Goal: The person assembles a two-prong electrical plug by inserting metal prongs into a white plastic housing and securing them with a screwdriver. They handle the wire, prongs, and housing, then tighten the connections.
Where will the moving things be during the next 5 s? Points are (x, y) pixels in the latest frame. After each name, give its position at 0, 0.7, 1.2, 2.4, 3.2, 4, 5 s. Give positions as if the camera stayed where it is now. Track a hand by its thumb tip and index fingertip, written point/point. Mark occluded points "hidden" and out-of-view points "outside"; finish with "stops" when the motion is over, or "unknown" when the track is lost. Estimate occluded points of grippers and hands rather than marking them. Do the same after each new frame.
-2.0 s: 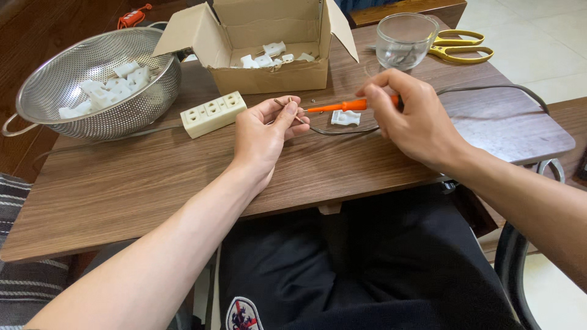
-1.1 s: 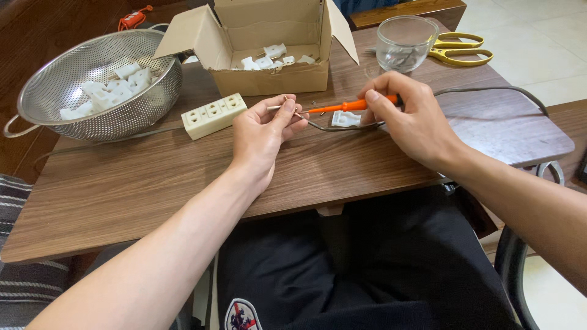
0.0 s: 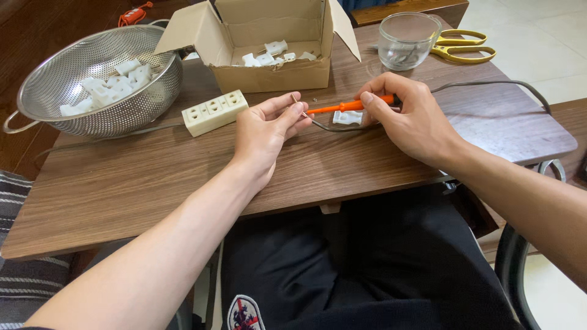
orange screwdriver: (352, 105) (349, 108) (348, 111) (341, 124) (341, 130) (341, 130) (343, 115)
metal plug prong: (301, 112) (294, 104) (289, 99) (286, 99) (296, 101) (295, 103) (294, 106)
left hand: (301, 104)/(297, 93) (296, 101)/(295, 93) (289, 101)/(291, 93) (291, 99)/(286, 92) (302, 101)/(294, 92) (308, 108)/(296, 93) (308, 111)/(295, 91)
right hand: (363, 95)/(358, 99) (361, 98)/(356, 104) (358, 107)/(353, 107) (349, 123)/(341, 115) (345, 133)/(338, 121) (345, 136)/(338, 123) (353, 112)/(341, 101)

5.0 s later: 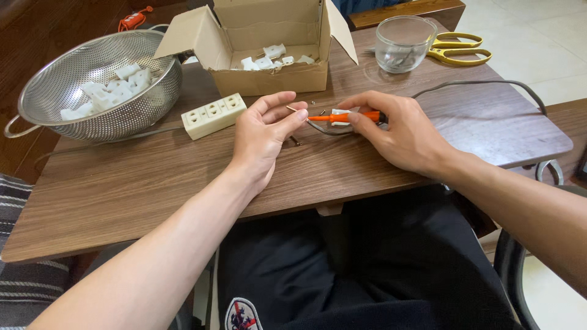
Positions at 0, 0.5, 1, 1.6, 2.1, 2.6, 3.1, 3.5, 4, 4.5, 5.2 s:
orange screwdriver: (341, 117) (342, 110) (340, 115) (335, 132) (347, 101) (359, 100) stops
left hand: (307, 114)/(294, 95) (307, 118)/(288, 90) (308, 118)/(292, 91) (304, 112)/(295, 93) (298, 111)/(287, 94) (304, 114)/(297, 101) (305, 114)/(298, 101) (308, 117)/(302, 105) (307, 117)/(302, 105) (308, 118)/(301, 106) (307, 115)/(297, 103)
right hand: (351, 115)/(339, 104) (355, 110)/(340, 101) (352, 116)/(338, 105) (340, 138)/(331, 125) (357, 101)/(354, 91) (371, 84)/(367, 100) (374, 83)/(371, 99) (373, 83)/(373, 99) (371, 86)/(373, 96) (374, 87)/(372, 82) (373, 87)/(368, 84)

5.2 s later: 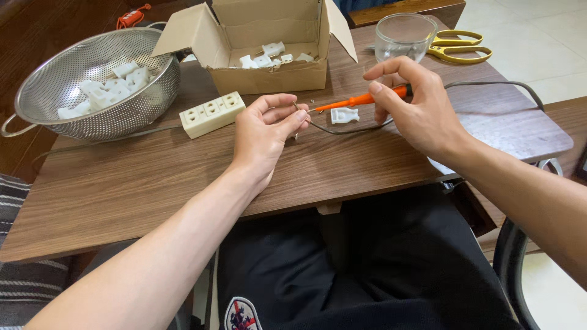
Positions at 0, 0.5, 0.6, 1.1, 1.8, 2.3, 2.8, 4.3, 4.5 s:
orange screwdriver: (361, 100) (353, 100) (351, 102) (327, 104) (326, 119) stops
grey electrical cable: (455, 83) (452, 89) (453, 90) (452, 82) (457, 97) stops
metal plug prong: (298, 109) (287, 107) (286, 106) (298, 113) (316, 121) stops
left hand: (306, 114)/(296, 101) (295, 109)/(288, 93) (293, 108)/(285, 91) (309, 115)/(298, 95) (319, 118)/(311, 100) (327, 129)/(320, 107) (327, 125)/(324, 110) (330, 125)/(328, 114) (331, 125)/(329, 116)
right hand: (373, 85)/(367, 82) (369, 89)/(362, 91) (368, 92)/(360, 94) (350, 110)/(331, 105) (333, 132)/(328, 125) (335, 134)/(331, 126) stops

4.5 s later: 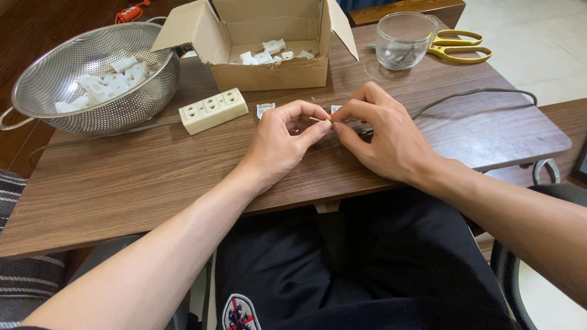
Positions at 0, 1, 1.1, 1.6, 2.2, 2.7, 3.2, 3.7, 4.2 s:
orange screwdriver: (330, 117) (330, 108) (330, 108) (329, 111) (350, 120) stops
grey electrical cable: (461, 93) (461, 96) (461, 97) (461, 101) (459, 104) stops
metal plug prong: (317, 119) (305, 108) (305, 107) (307, 106) (309, 104) (305, 104) stops
left hand: (331, 123)/(330, 113) (315, 106)/(315, 103) (316, 107)/(316, 101) (320, 113)/(316, 100) (320, 107)/(322, 104) (316, 106)/(320, 104) (313, 104)/(319, 103) (321, 109)/(319, 99) (319, 111)/(318, 101)
right hand: (338, 130)/(335, 123) (337, 121)/(332, 112) (336, 124)/(331, 114) (335, 126)/(331, 117) (334, 129)/(329, 120) (335, 128)/(329, 120) (336, 125)/(330, 117) (335, 126)/(331, 116) (336, 123)/(326, 114)

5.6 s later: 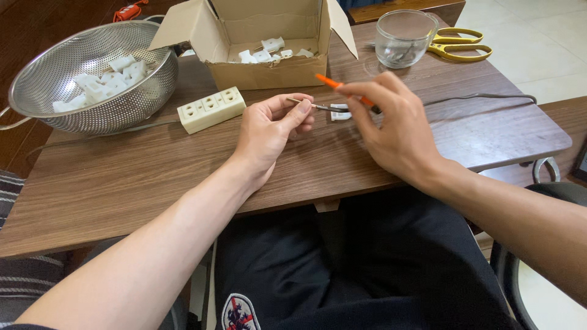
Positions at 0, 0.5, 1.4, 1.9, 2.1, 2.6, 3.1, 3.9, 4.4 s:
orange screwdriver: (344, 89) (332, 100) (346, 94) (361, 94) (364, 88) (363, 90) (363, 93) (364, 90) (355, 94)
grey electrical cable: (457, 97) (449, 98) (452, 93) (458, 87) (461, 87) (460, 86) (460, 85) (461, 84) (454, 91)
metal plug prong: (295, 101) (279, 95) (286, 96) (293, 99) (294, 99) (294, 100) (295, 100) (298, 103) (283, 94)
left hand: (310, 103)/(311, 98) (292, 91)/(295, 89) (299, 98)/(301, 95) (306, 104)/(311, 102) (305, 104)/(312, 103) (306, 105)/(312, 105) (306, 106)/(312, 106) (309, 109)/(315, 108) (291, 95)/(299, 94)
right hand: (350, 102)/(340, 91) (340, 114)/(331, 100) (354, 94)/(342, 82) (375, 68)/(368, 88) (383, 62)/(371, 83) (383, 61)/(370, 86) (375, 68)/(372, 83) (371, 79)/(375, 82) (372, 77)/(363, 84)

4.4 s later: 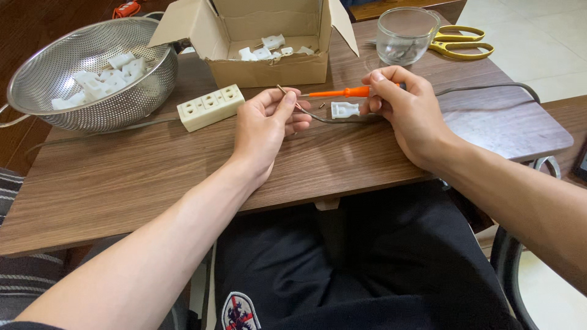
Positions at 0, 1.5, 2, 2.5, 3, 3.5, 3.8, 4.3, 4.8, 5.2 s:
grey electrical cable: (455, 89) (458, 82) (461, 82) (462, 81) (463, 77) (460, 81) stops
metal plug prong: (283, 92) (294, 96) (297, 100) (300, 103) (305, 104) (303, 101) stops
left hand: (292, 92)/(299, 92) (304, 103)/(312, 101) (307, 106)/(314, 106) (309, 108)/(315, 108) (314, 111)/(320, 110) (310, 106)/(317, 107) stops
right hand: (372, 75)/(364, 82) (377, 63)/(381, 90) (371, 76)/(377, 88) (369, 80)/(377, 79) (374, 69)/(381, 80) (378, 68)/(378, 85) (373, 74)/(377, 81) (374, 71)/(376, 82) (371, 77)/(376, 83) (373, 78)/(377, 81)

